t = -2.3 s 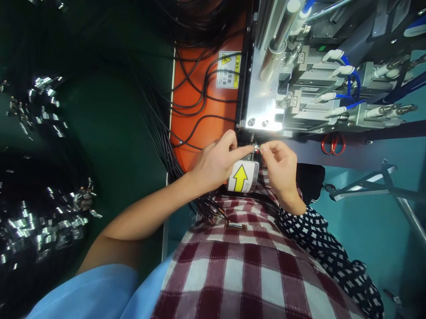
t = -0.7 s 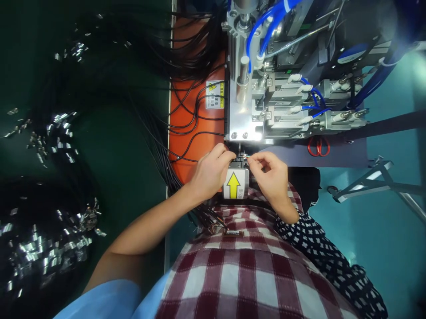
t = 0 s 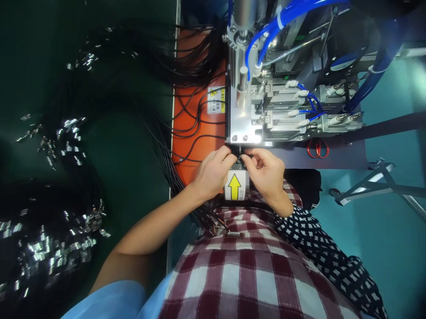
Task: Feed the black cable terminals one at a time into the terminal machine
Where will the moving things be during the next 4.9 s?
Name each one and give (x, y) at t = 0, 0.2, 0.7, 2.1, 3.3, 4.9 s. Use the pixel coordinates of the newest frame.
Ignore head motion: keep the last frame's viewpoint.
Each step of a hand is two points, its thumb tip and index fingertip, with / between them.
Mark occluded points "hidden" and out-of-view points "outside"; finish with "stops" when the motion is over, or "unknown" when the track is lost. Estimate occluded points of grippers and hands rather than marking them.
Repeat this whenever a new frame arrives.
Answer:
left hand: (230, 159)/(233, 162) (229, 161)/(233, 163) (230, 163)/(234, 159) (236, 166)/(242, 159) (222, 165)/(236, 159) unknown
right hand: (245, 155)/(244, 154) (249, 155)/(248, 158) (252, 154)/(251, 160) (256, 152)/(254, 158) (248, 154)/(248, 161) (271, 163)/(269, 170)

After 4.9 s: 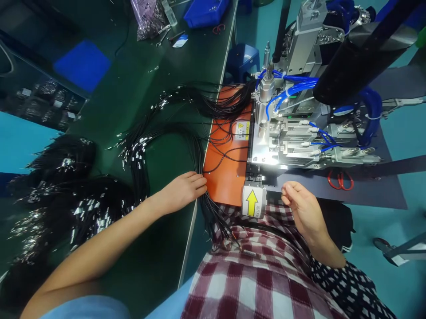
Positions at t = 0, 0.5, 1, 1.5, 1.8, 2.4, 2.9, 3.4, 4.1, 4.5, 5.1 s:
right hand: (285, 184)/(284, 191) (263, 201)/(257, 186) (266, 202)/(267, 197) (277, 198)/(275, 191) (274, 197)/(274, 195) (265, 196)/(267, 199) (265, 194)/(266, 199) (263, 194)/(264, 198) (267, 191)/(267, 193) (266, 191)/(266, 194) (269, 193)/(268, 194)

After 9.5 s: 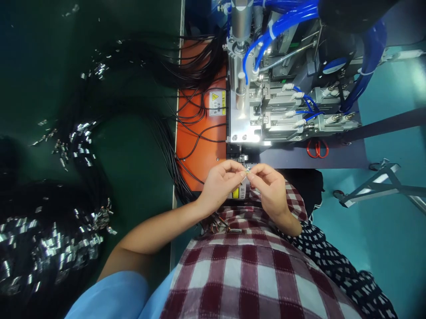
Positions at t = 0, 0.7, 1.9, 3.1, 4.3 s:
black cable with metal terminal: (192, 175) (192, 175) (189, 164) stops
left hand: (249, 171)/(244, 174) (251, 170)/(244, 175) (230, 161)/(242, 159) (233, 162)/(240, 157) (234, 162)/(239, 158)
right hand: (248, 174)/(250, 178) (248, 172)/(247, 172) (248, 155)/(250, 161) stops

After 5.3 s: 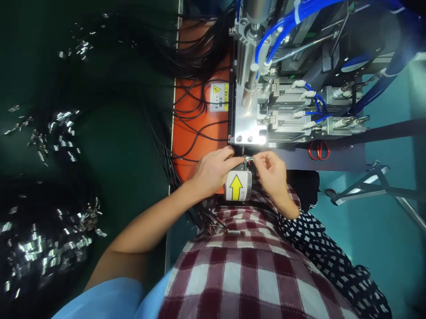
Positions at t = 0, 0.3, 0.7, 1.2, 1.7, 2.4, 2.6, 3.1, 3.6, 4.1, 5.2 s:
left hand: (235, 162)/(242, 159) (235, 163)/(243, 159) (236, 163)/(242, 160) (236, 163)/(242, 159) (237, 165)/(241, 159) (238, 167)/(243, 160) (239, 167)/(244, 159) (239, 168)/(244, 160) (217, 177)/(222, 159) (214, 170)/(218, 154) (207, 189)/(211, 189)
right hand: (255, 156)/(255, 160) (254, 156)/(253, 160) (254, 157)/(255, 162) (254, 162)/(253, 165) (252, 156)/(252, 162) (255, 153)/(253, 161) (252, 155)/(252, 163) (250, 157)/(252, 162) (251, 157)/(252, 162) (266, 157)/(259, 159) (251, 191)/(250, 189)

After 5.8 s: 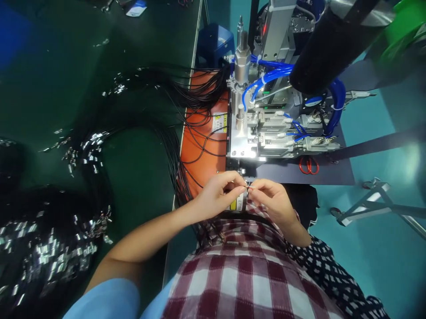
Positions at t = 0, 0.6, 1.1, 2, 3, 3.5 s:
left hand: (246, 188)/(245, 191) (246, 187)/(242, 189) (245, 184)/(243, 183) (243, 183)/(239, 185) stops
right hand: (249, 191)/(251, 195) (246, 189)/(250, 188) (242, 190)/(245, 191) (239, 190)/(240, 194) (241, 185)/(242, 187) (240, 184)/(242, 187)

